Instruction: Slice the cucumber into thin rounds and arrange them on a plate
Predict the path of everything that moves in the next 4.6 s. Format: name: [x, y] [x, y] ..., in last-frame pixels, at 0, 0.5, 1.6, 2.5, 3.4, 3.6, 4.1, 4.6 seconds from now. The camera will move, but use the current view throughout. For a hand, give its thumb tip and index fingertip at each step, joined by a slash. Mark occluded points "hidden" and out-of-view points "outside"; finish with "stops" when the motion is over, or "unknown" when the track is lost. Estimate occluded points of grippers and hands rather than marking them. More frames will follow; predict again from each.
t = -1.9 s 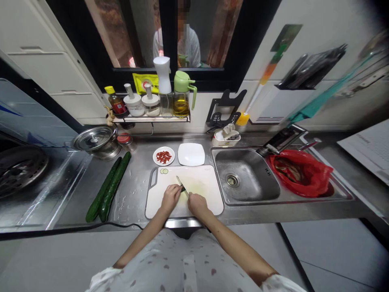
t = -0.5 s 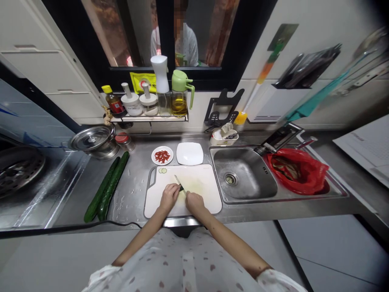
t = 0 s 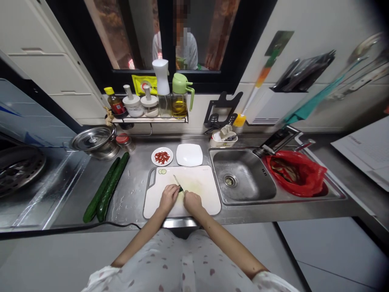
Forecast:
kitchen knife with black handle: [183, 191] [185, 195] [185, 193] [182, 188] [191, 199] [192, 194] [195, 191] [197, 190]
left hand: [178, 190]/[181, 188] [178, 190]/[181, 188] [179, 189]/[182, 187] [178, 190]/[182, 188] [178, 190]/[181, 188] [178, 189]/[180, 188] [171, 185]/[173, 185] [182, 184]/[182, 180]
right hand: [187, 196]/[186, 196] [190, 200]/[189, 200] [190, 199]/[188, 198] [187, 193]/[185, 192] [196, 205]/[195, 206] [198, 200]/[197, 200] [199, 193]/[198, 189] [200, 193]/[195, 183]

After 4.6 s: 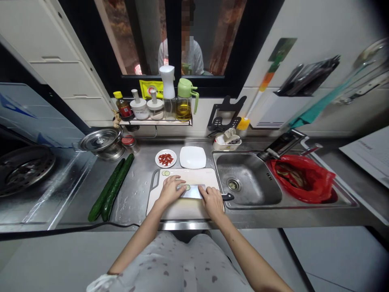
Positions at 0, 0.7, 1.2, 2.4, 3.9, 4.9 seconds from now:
kitchen knife with black handle: [201, 193] [200, 194] [204, 193] [205, 192] [187, 190] [190, 199]
thin cucumber slice: [188, 187] [181, 182] [168, 174] stops
left hand: [186, 186]/[186, 182] [179, 180]/[179, 180] [166, 174]/[167, 174] [166, 171]/[166, 171] [181, 192]/[184, 189] [181, 192]/[184, 189]
right hand: [204, 196]/[199, 186] [207, 196]/[202, 187] [212, 197]/[208, 188] [213, 198]/[209, 188] [191, 196]/[191, 194] [196, 206]/[195, 206]

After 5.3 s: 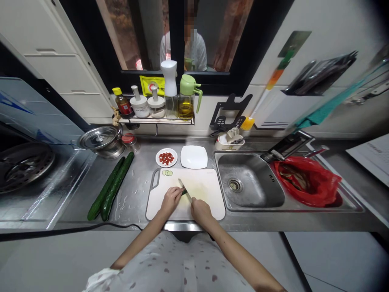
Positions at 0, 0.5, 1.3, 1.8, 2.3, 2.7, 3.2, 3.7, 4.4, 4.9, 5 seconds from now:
right hand: [194, 203]/[193, 203] [195, 206]/[194, 206] [194, 203]/[192, 203] [198, 211]/[196, 210] [196, 207]/[194, 207] [194, 206]/[192, 205] [194, 205]/[192, 204] [195, 207]/[194, 207] [194, 204]/[192, 204] [198, 211]/[196, 210] [198, 213]/[197, 212]

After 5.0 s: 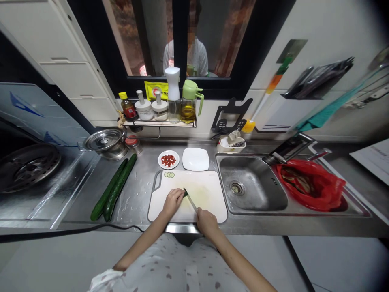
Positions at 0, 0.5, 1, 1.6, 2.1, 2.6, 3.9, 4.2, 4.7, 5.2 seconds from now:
kitchen knife with black handle: [194, 205] [197, 205] [199, 199] [202, 200] [203, 199] [206, 198] [205, 194] [200, 188] [191, 194] [190, 195]
thin cucumber slice: hidden hidden hidden [185, 190] [173, 180] [173, 175] stops
left hand: [183, 194]/[186, 192] [183, 194]/[186, 192] [175, 185]/[177, 184] [185, 191]/[185, 188] [174, 179]/[173, 179] [172, 175]/[172, 173] [173, 182]/[174, 179] [181, 193]/[183, 191] [183, 195]/[186, 192] [183, 195]/[186, 192]
right hand: [200, 215]/[199, 214] [203, 215]/[202, 214] [206, 204]/[203, 199] [206, 202]/[202, 194] [210, 205]/[207, 195] [212, 205]/[209, 195] [211, 199]/[209, 195] [203, 195]/[203, 196] [196, 201]/[195, 202] [195, 202]/[194, 203]

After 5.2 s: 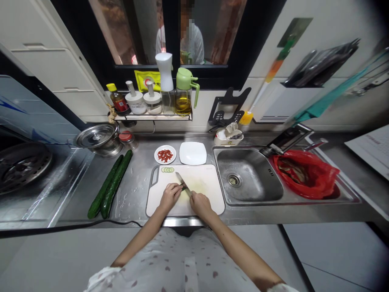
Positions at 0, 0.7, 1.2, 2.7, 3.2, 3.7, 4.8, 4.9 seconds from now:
kitchen knife with black handle: [187, 190] [191, 197] [187, 192] [190, 198] [188, 195] [187, 193] stops
right hand: [193, 197]/[192, 197] [197, 203]/[196, 204] [193, 198]/[192, 198] [197, 205]/[195, 205] [194, 201]/[192, 201] [193, 200]/[192, 200] [192, 197]/[190, 197] [191, 196]/[189, 196]

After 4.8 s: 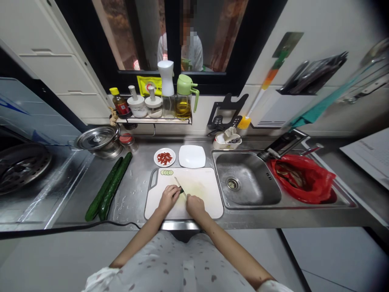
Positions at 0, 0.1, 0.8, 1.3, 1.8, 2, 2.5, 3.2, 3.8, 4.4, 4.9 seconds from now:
kitchen knife with black handle: [185, 194] [185, 194] [189, 201] [185, 193] [185, 194] [187, 198] [194, 200] [197, 198] [198, 199] [202, 198] [202, 199]
thin cucumber slice: hidden hidden hidden hidden hidden hidden hidden [182, 191] [182, 193] [172, 177] [173, 173]
left hand: [179, 191]/[182, 189] [179, 191]/[182, 189] [179, 191]/[182, 189] [179, 192]/[182, 190] [179, 192]/[182, 190] [179, 192]/[182, 190] [179, 192]/[182, 190] [180, 188]/[180, 184] [182, 191]/[182, 190] [171, 176]/[170, 176] [171, 172]/[171, 170]
right hand: [190, 200]/[188, 200] [190, 199]/[188, 199] [195, 209]/[193, 209] [189, 199]/[188, 198] [191, 200]/[189, 199] [193, 204]/[191, 203] [201, 208]/[200, 207] [201, 201]/[197, 193] [201, 201]/[197, 193] [207, 202]/[204, 194] [209, 203]/[206, 195]

